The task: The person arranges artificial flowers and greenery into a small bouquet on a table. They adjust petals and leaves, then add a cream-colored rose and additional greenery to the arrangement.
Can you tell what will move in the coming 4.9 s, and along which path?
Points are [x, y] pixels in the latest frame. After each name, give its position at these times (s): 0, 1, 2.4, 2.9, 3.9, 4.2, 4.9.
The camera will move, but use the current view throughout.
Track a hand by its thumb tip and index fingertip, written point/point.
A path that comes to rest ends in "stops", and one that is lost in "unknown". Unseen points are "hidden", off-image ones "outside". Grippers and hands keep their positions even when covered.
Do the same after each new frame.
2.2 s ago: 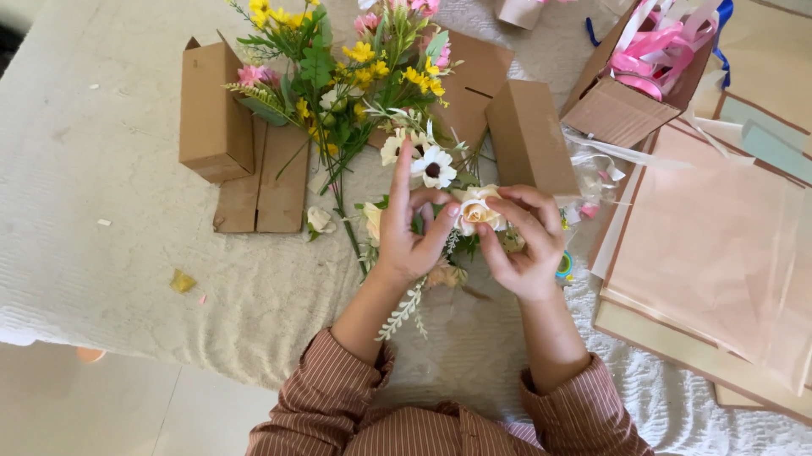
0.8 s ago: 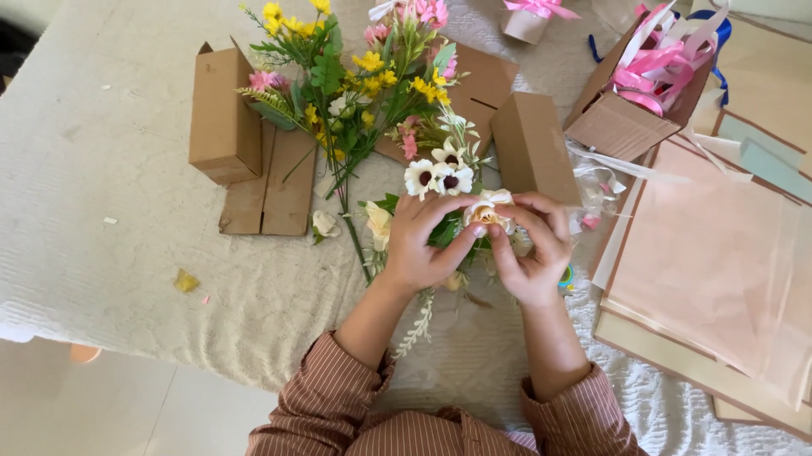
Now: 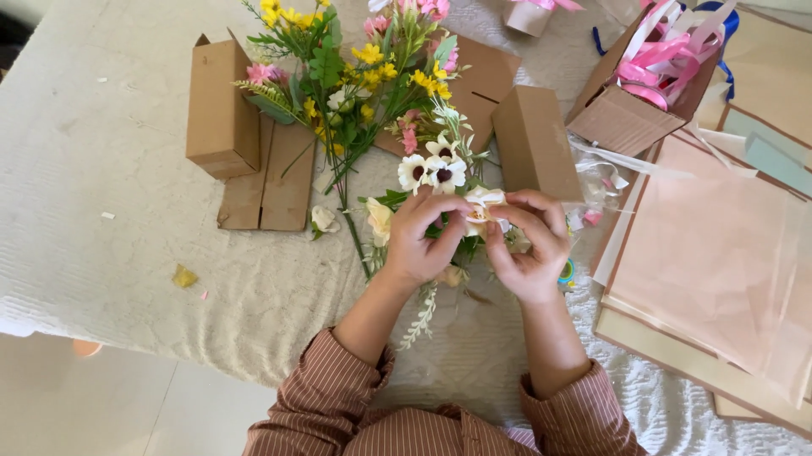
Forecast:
left hand: [464, 209]/[471, 209] [476, 221]/[480, 198] [461, 212]/[468, 192] [455, 208]/[449, 212] [464, 201]/[449, 197] [455, 194]/[423, 151] [490, 240]/[422, 150]
right hand: [492, 218]/[495, 210] [493, 224]/[500, 205] [514, 215]/[526, 187] [499, 252]/[485, 254] [475, 230]/[474, 204] [488, 207]/[492, 192] [496, 203]/[502, 181]

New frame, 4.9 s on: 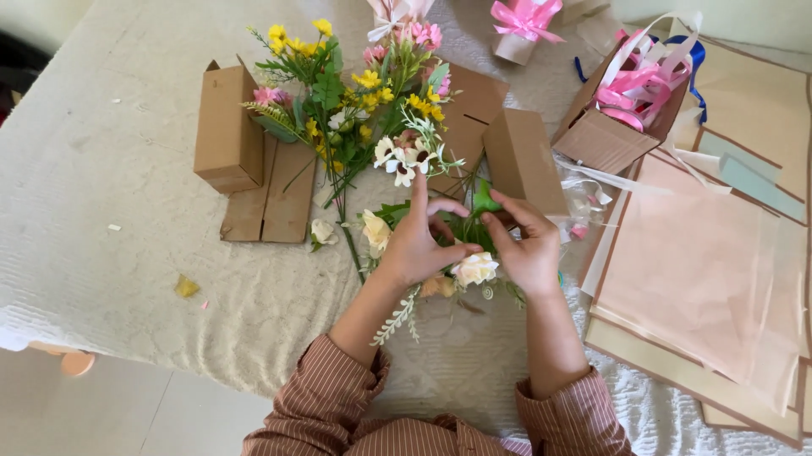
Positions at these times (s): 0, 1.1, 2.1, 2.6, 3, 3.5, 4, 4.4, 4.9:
bouquet of cream rose, white daisies and greenery: [457, 233] [457, 238] [453, 249] [452, 246] [453, 245] [454, 249] stops
left hand: [482, 250]/[418, 166] [440, 214]/[446, 218] [468, 244]/[467, 213] [465, 233]/[469, 199] [466, 229]/[467, 203] [467, 232]/[471, 211] [468, 234]/[470, 220] [466, 233]/[464, 218] [465, 240]/[467, 210]
right hand: [487, 216]/[493, 195] [488, 215]/[499, 189] [476, 222]/[475, 202] [474, 226]/[474, 201] [479, 219]/[475, 209] [484, 217]/[473, 228] [482, 222]/[471, 231] [477, 222]/[474, 216] [479, 221]/[471, 223]

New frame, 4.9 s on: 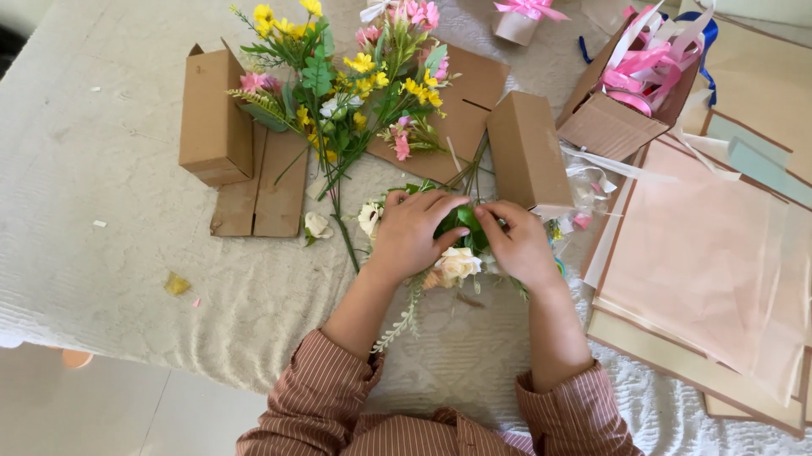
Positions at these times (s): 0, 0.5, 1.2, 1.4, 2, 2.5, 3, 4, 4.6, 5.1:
bouquet of cream rose, white daisies and greenery: [454, 244] [455, 245] [459, 243] [458, 243] [458, 239] [449, 228] [447, 225] [451, 232] [446, 220] [438, 213]
left hand: [465, 231]/[467, 199] [464, 233]/[463, 185] [467, 233]/[463, 212] [467, 231]/[464, 211] [458, 222]/[463, 216] [444, 211]/[450, 200] [438, 206]/[441, 197] [449, 225]/[458, 207] [439, 211]/[437, 206] [433, 205]/[428, 209]
right hand: [479, 210]/[471, 213] [479, 208]/[478, 197] [506, 200]/[527, 179] [504, 200]/[525, 177] [512, 195]/[523, 181] [471, 228]/[467, 211] [487, 208]/[474, 199] [498, 194]/[485, 195] [492, 196]/[484, 192] [489, 240]/[484, 202]

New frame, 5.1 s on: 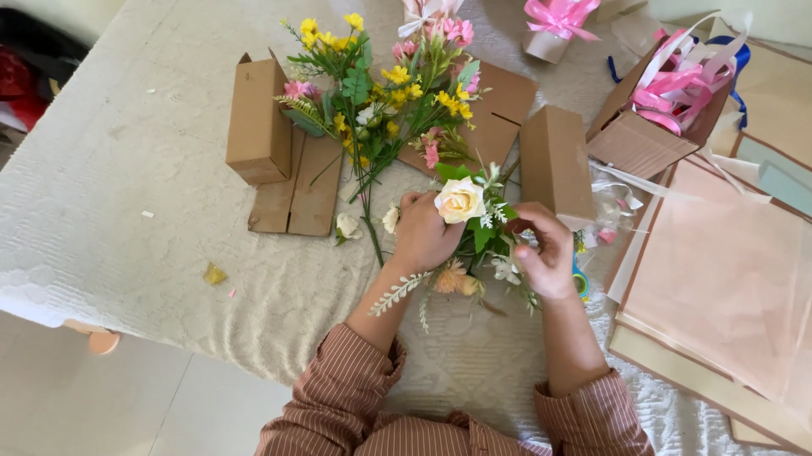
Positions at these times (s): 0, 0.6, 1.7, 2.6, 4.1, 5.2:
right hand: [515, 251]/[511, 215] [536, 205]/[531, 211] [514, 214]/[536, 189] [509, 215]/[518, 190] [514, 216]/[516, 194] [507, 213]/[501, 234]

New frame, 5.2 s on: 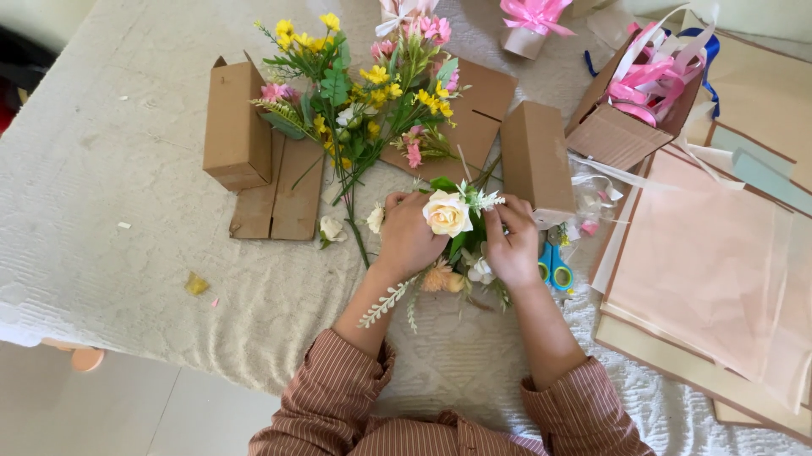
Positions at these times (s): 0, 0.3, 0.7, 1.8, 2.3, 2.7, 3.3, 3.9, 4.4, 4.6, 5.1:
bouquet of cream rose, white daisies and greenery: [454, 227] [454, 226] [454, 226] [446, 216] [452, 214] [451, 214] [453, 215] [459, 217] [457, 208] stops
left hand: [448, 221]/[442, 219] [447, 220]/[443, 216] [447, 221]/[443, 217] [440, 200]/[443, 185] [443, 206]/[444, 174] [447, 203]/[447, 204] [456, 208]/[452, 209] [460, 215]/[453, 210] [460, 210]/[449, 193] stops
right hand: [490, 208]/[486, 228] [490, 210]/[485, 226] [487, 209]/[481, 206] [459, 220]/[471, 203] [474, 214]/[493, 178] [458, 227]/[470, 197] [466, 223]/[479, 206] [477, 213]/[479, 205] [474, 213]/[477, 196] [473, 216]/[477, 196] [474, 214]/[482, 189]

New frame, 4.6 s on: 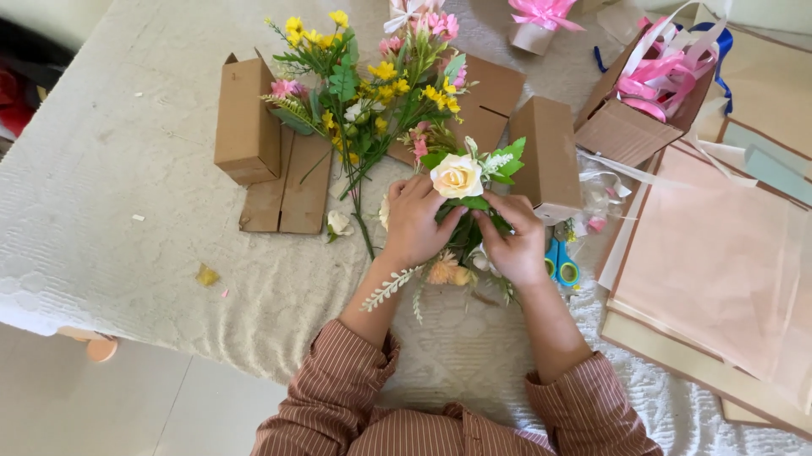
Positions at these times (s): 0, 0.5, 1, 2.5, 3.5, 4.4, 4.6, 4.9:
left hand: [462, 207]/[455, 190] [468, 206]/[454, 196] [469, 211]/[454, 195] [465, 208]/[449, 201] [452, 198]/[459, 174] [452, 204]/[453, 166] [455, 209]/[458, 173] [455, 209]/[457, 176]
right hand: [477, 213]/[482, 193] [478, 211]/[487, 185] [481, 209]/[488, 192] [479, 210]/[495, 204] [491, 205]/[489, 203] [479, 212]/[482, 189] stops

